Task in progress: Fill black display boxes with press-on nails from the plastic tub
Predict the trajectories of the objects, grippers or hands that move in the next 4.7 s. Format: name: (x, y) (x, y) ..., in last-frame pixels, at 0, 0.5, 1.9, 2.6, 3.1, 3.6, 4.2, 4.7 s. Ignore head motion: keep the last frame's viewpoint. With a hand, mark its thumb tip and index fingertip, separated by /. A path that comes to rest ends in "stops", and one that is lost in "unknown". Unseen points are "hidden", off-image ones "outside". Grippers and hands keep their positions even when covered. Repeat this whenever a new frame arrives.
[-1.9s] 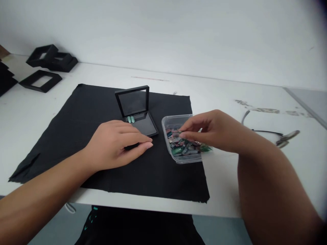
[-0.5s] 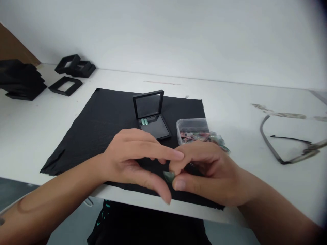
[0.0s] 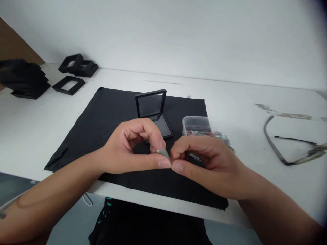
wide gray-green press-on nail: (164, 154) (144, 141) (167, 165) (162, 162) (163, 161) (163, 163) (162, 161) (175, 137)
left hand: (168, 165)/(158, 152) (148, 147)/(155, 121) (161, 167)/(185, 130) (160, 165)/(184, 134) (163, 158)/(185, 136) (163, 163)/(174, 138) (161, 159)/(175, 136) (151, 129)/(174, 112)
right hand: (171, 167)/(176, 168) (177, 135)/(177, 136) (157, 173)/(160, 157) (158, 164)/(156, 158) (156, 163)/(160, 158) (158, 163)/(161, 160) (159, 162)/(157, 157) (169, 142)/(170, 132)

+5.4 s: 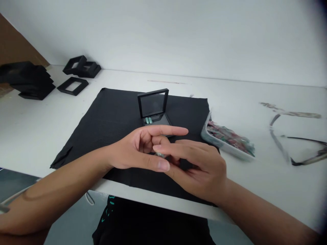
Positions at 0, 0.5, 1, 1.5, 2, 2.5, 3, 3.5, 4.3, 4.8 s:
wide gray-green press-on nail: (160, 154) (177, 139) (155, 121) stops
left hand: (169, 169)/(192, 132) (154, 113)/(170, 113) (120, 86)/(130, 95) (110, 84)/(133, 99) (119, 87)/(137, 102) (122, 87)/(139, 103) (125, 89)/(140, 104) (151, 116)/(160, 126) (160, 140)/(159, 122) (159, 142)/(159, 121)
right hand: (160, 158)/(157, 154) (171, 144)/(172, 132) (155, 125)/(155, 120) (156, 125)/(155, 118) (159, 123)/(155, 119) (158, 122)/(154, 117) (167, 127)/(162, 125) (241, 115)/(243, 112) (221, 132)/(218, 127) (221, 134)/(216, 128)

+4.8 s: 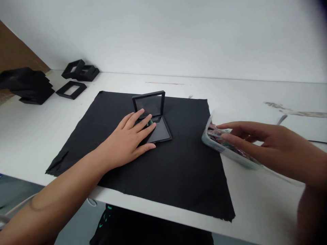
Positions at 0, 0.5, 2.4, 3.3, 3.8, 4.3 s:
left hand: (155, 147)/(156, 125) (155, 144)/(155, 124) (153, 142)/(153, 121) (154, 142)/(155, 125) (151, 141)/(152, 134) (152, 142)/(152, 134)
right hand: (221, 137)/(216, 130) (236, 128)/(231, 126) (232, 133)/(231, 126) unknown

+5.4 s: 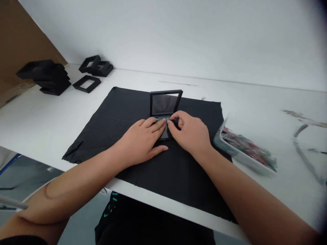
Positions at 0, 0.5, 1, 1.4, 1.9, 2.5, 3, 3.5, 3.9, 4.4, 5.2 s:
left hand: (167, 147)/(166, 124) (163, 133)/(160, 108) (161, 134)/(155, 117) (163, 136)/(154, 111) (164, 136)/(156, 120) (165, 135)/(162, 115) (169, 136)/(161, 117) (162, 131)/(156, 116) (162, 131)/(157, 117) (162, 132)/(161, 118) (161, 131)/(160, 117)
right hand: (170, 122)/(171, 121) (170, 122)/(172, 123) (171, 120)/(172, 123) (171, 120)/(172, 122) (170, 120)/(173, 125) (169, 122)/(171, 120) (167, 119)/(171, 123) (169, 119)/(170, 116) (167, 120)/(167, 118) (165, 122)/(163, 117) (165, 121)/(166, 118)

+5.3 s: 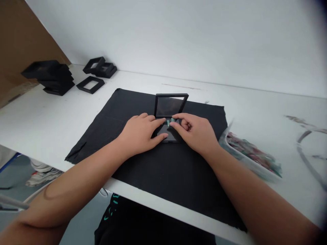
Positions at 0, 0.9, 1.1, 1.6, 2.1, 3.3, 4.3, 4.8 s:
clear plastic tub of press-on nails: (250, 152) (250, 152) (250, 152) (250, 152) (250, 152) (215, 163) (216, 167) (216, 167)
wide gray-green press-on nail: (174, 120) hidden hidden hidden hidden (164, 121) stops
dark green press-on nail: hidden hidden hidden hidden hidden hidden (213, 162) (243, 163)
narrow mint-green press-on nail: (168, 123) (165, 124) (163, 123) (161, 121) stops
left hand: (166, 134)/(164, 119) (163, 133)/(158, 118) (163, 134)/(157, 118) (162, 133)/(160, 114) (163, 132)/(159, 115) (190, 185)/(205, 171) (187, 173)/(195, 159) (190, 189)/(202, 165)
right hand: (172, 123)/(172, 119) (167, 126)/(167, 123) (165, 125)/(165, 122) (162, 124)/(163, 120) (162, 124)/(163, 119) (236, 202)/(228, 179) (214, 167)/(211, 166) (245, 171)/(243, 170)

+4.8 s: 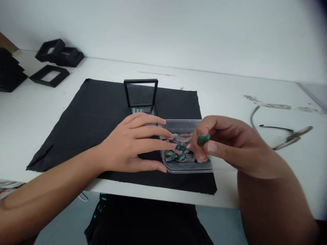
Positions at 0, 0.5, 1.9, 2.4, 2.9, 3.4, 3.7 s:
clear plastic tub of press-on nails: (185, 146) (185, 146) (192, 117) (200, 120) stops
dark green press-on nail: (203, 140) (178, 155) (137, 117) (163, 138) (165, 141) (153, 136) (147, 117)
left hand: (165, 172)/(173, 148) (177, 166)/(179, 150) (146, 121)/(139, 126) (169, 154)/(160, 145) (173, 148)/(156, 157) (68, 54)/(113, 93) (93, 76)/(115, 98)
right hand: (203, 147)/(203, 146) (174, 162)/(181, 159) (186, 131)/(189, 129) (174, 138)/(173, 124) (160, 155)/(159, 137) (151, 143)/(150, 130) (144, 122)/(146, 115)

